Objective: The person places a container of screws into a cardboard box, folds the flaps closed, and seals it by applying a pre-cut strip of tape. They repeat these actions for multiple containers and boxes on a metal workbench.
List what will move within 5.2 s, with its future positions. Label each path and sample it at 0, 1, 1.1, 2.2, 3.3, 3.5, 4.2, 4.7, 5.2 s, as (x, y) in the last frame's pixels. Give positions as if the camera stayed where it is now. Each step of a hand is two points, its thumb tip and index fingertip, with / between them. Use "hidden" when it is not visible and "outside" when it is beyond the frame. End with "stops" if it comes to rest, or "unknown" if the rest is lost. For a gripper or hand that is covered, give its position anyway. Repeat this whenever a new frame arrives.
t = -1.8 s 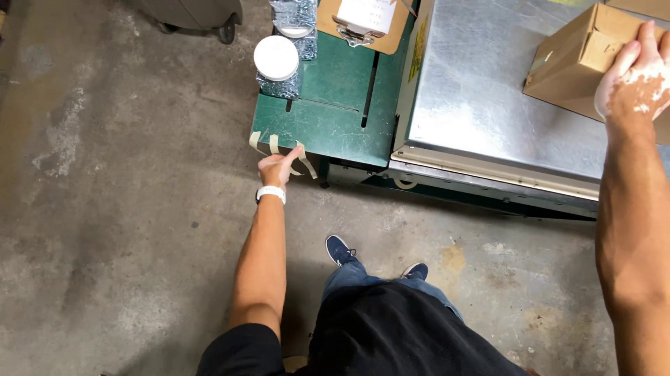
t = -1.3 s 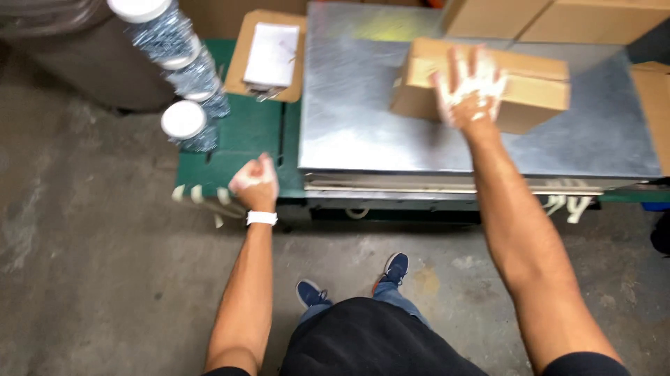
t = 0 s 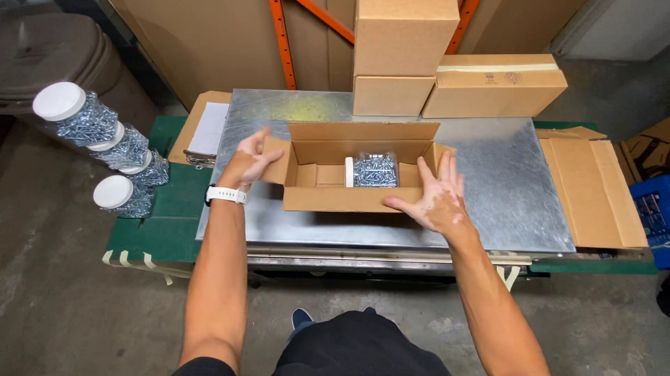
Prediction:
long cardboard box: (358, 169) (357, 165) (355, 164) (379, 163) (376, 165) (364, 161) (361, 145) (367, 163) (353, 163)
white-lidded jar of screws: (372, 171) (372, 171) (372, 171) (147, 170) (158, 195) stops
strip of masking tape: hidden hidden hidden hidden hidden hidden (368, 186) (367, 152) (348, 154)
left hand: (287, 152)/(275, 133) (356, 150)/(340, 147) (368, 160)/(343, 153) (174, 177)/(130, 144) (202, 180)/(165, 162) (271, 180)/(252, 145) (288, 143)/(274, 163) (327, 173)/(283, 144) (451, 151)/(445, 137)
right hand: (381, 203)/(417, 164) (391, 204)/(419, 200) (391, 204)/(419, 200) (396, 204)/(433, 189) (393, 204)/(427, 192) (394, 201)/(417, 189) (432, 189)/(453, 142) (422, 156)/(458, 146) (415, 165)/(429, 164)

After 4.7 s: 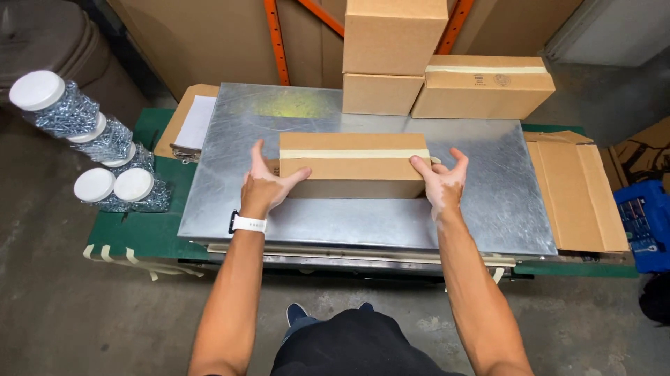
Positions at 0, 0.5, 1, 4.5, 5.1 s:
long cardboard box: (354, 165) (338, 163) (356, 169) hidden (351, 157)
strip of masking tape: (354, 154) (335, 154) (393, 150) (153, 254) (159, 257)
left hand: (313, 174)/(269, 143) (439, 155)/(434, 140) (432, 141)/(431, 135) (169, 229)/(158, 259) (297, 139)/(306, 120)
right hand: (410, 160)/(447, 150) (402, 168)/(417, 167) (408, 166)/(429, 155) unknown

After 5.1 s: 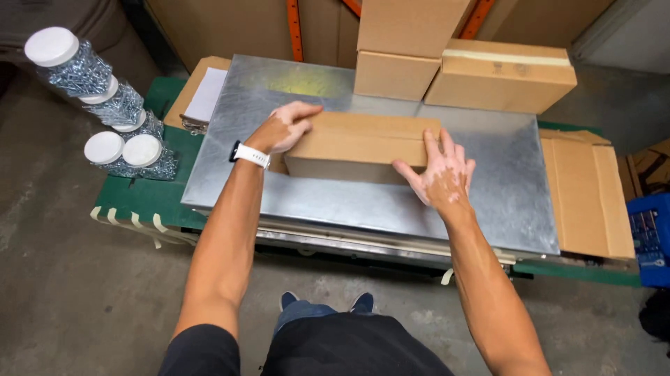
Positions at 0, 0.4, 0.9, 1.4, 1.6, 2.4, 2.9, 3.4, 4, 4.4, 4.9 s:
long cardboard box: (361, 146) (365, 152) (375, 149) (392, 178) (384, 174) (347, 171) (466, 189) (575, 201) (584, 192) stops
long cardboard box: (502, 77) (502, 77) (502, 77) (502, 77) (502, 77) (502, 77) (502, 77) (502, 77) (502, 77) (500, 80) (499, 108)
strip of masking tape: (506, 59) (506, 59) (506, 59) (506, 59) (506, 59) (506, 59) (506, 59) (506, 59) (506, 59) (522, 62) (513, 92)
left hand: (309, 124)/(319, 105) (315, 135)/(320, 118) (340, 144)/(308, 82) (333, 231)/(361, 199) (356, 256)/(369, 216) (268, 190)/(262, 177) (323, 185)/(331, 174) (389, 195)/(392, 197) (438, 188)/(432, 180) (510, 104)/(509, 39) (494, 112)/(500, 73)
right hand: (399, 161)/(426, 132) (416, 178)/(419, 169) (394, 173)/(407, 164) (504, 205)/(478, 226) (505, 203)/(506, 219) (389, 194)/(403, 184) (558, 241)/(557, 243) (586, 246)/(587, 250) (593, 234)/(590, 269) (589, 75)/(586, 89) (566, 99)/(562, 117)

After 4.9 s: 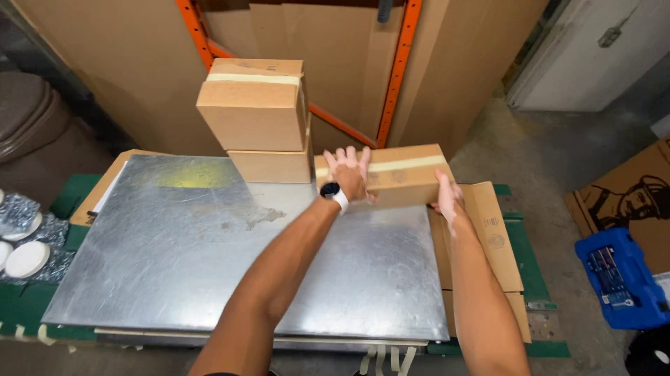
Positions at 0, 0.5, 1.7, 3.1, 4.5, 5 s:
long cardboard box: (385, 178) (303, 259) (236, 245) (245, 242) (232, 242) (196, 257)
strip of masking tape: (387, 165) (301, 251) (235, 235) (133, 256) outside outside
left hand: (370, 186)/(367, 151) (288, 296)/(281, 227) (163, 258)/(169, 250) (80, 247)/(91, 258) (24, 316)/(88, 310) outside
right hand: (434, 169)/(446, 181) (360, 256)/(377, 274) (303, 240)/(317, 253) (286, 248)/(303, 250) (169, 264)/(172, 243) (188, 278)/(173, 252)

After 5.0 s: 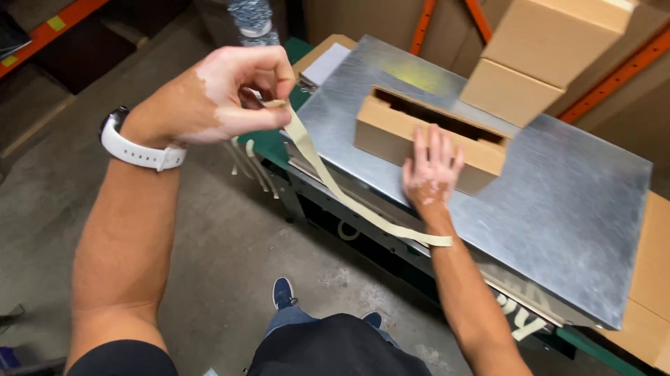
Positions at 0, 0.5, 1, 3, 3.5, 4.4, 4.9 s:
long cardboard box: (431, 141) (415, 132) (413, 133) (427, 132) (429, 131) (439, 124) (437, 135)
strip of masking tape: (345, 198) (229, 185) (255, 181) (275, 169) stops
left hand: (288, 113)/(270, 105) (211, 152)/(208, 154) (261, 159)/(264, 162) (294, 116)/(286, 112) (399, 93)/(402, 91) (381, 97)/(398, 69) (407, 107)/(395, 89)
right hand: (407, 156)/(418, 127) (410, 127)/(415, 129) (421, 129)/(425, 116) (422, 134)/(430, 119) (457, 161)/(469, 142) (442, 165)/(481, 146) (450, 177)/(473, 178)

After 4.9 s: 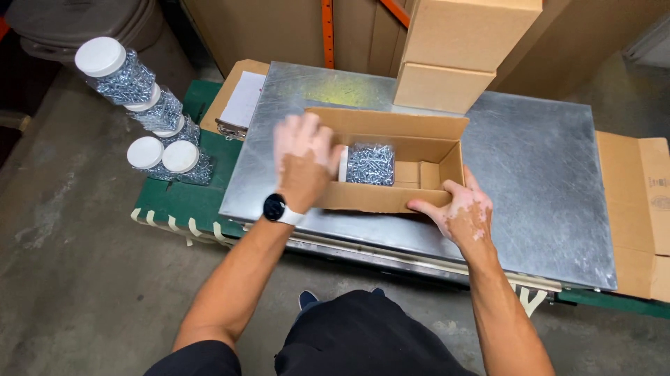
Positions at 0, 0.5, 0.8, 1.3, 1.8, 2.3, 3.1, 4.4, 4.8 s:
long cardboard box: (382, 162) (380, 158) (381, 157) (377, 161) (393, 157) (405, 154) (407, 149) (423, 152) (418, 170)
white-lidded jar of screws: (366, 165) (372, 162) (380, 164) (378, 153) (178, 124) (218, 163) (215, 166) stops
left hand: (342, 151)/(322, 135) (386, 175)/(346, 158) (385, 180)/(347, 153) (394, 161)/(353, 119) (210, 138)/(170, 95) (239, 172)/(225, 142) (231, 181)/(223, 149) (303, 114)/(326, 165) (326, 162)/(330, 182)
right hand: (411, 204)/(434, 195) (413, 203)/(436, 195) (411, 201)/(435, 194) (408, 200)/(434, 194) (414, 202)/(450, 191) (423, 201)/(445, 200) (425, 198)/(448, 197) (499, 186)/(516, 172) (488, 152)/(493, 163)

